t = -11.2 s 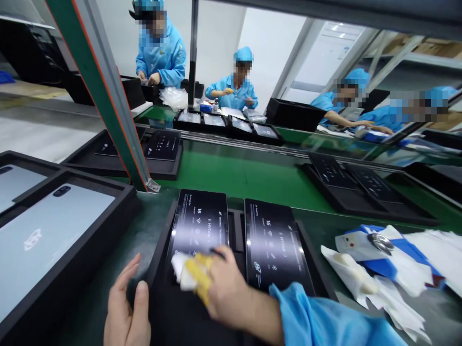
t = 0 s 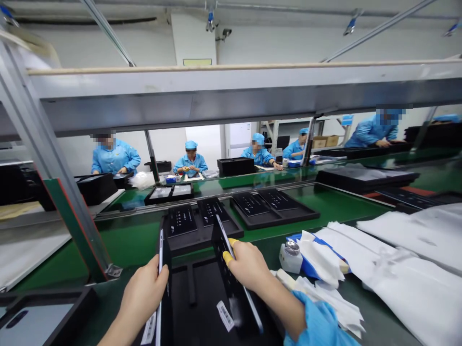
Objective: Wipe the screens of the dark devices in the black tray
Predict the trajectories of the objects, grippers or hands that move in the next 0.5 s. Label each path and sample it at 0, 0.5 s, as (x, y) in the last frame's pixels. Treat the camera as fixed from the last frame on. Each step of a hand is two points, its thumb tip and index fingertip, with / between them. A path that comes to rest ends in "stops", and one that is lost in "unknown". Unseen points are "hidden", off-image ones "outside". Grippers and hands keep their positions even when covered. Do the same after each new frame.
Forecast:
tablet with light blue back: (235, 277) (221, 270)
left hand: (163, 264)/(166, 266) (177, 245)/(170, 250)
right hand: (230, 254)/(228, 255) (209, 246)/(215, 247)

